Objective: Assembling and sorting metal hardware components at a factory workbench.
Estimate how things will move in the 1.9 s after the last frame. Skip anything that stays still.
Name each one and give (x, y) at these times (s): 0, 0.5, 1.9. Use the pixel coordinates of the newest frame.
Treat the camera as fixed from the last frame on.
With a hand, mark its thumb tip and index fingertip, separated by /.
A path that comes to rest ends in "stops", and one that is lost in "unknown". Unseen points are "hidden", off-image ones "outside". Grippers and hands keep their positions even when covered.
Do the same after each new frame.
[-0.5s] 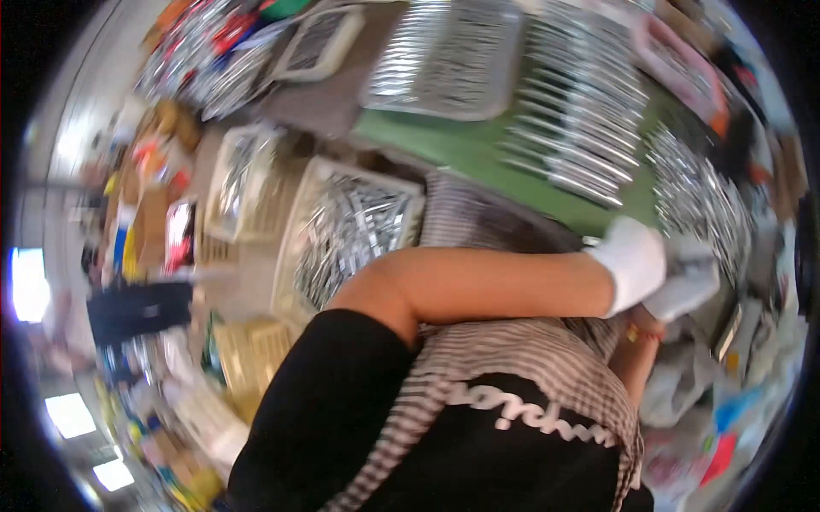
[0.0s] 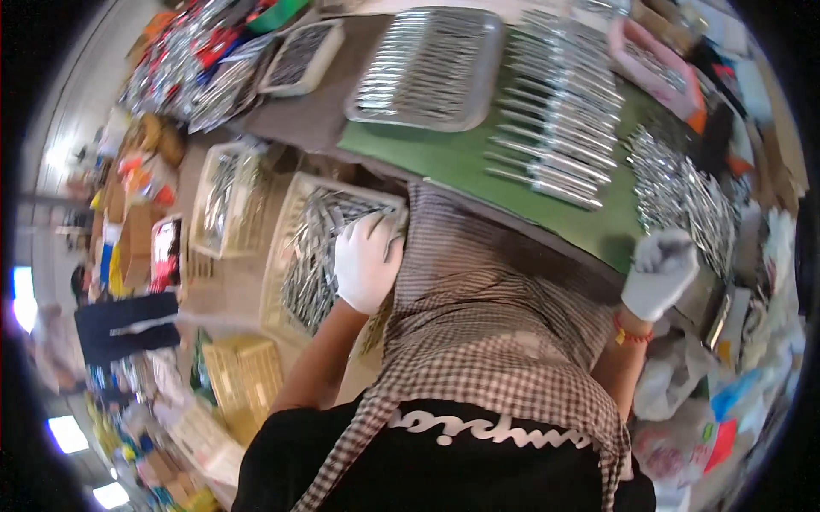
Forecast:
silver metal sleeve with rod: (560, 193) (577, 212) (612, 250)
left hand: (406, 240)/(400, 217) (566, 218)/(570, 202) (588, 250)/(613, 237)
right hand: (686, 241)/(668, 246) (648, 242)/(638, 225) (637, 255)/(630, 260)

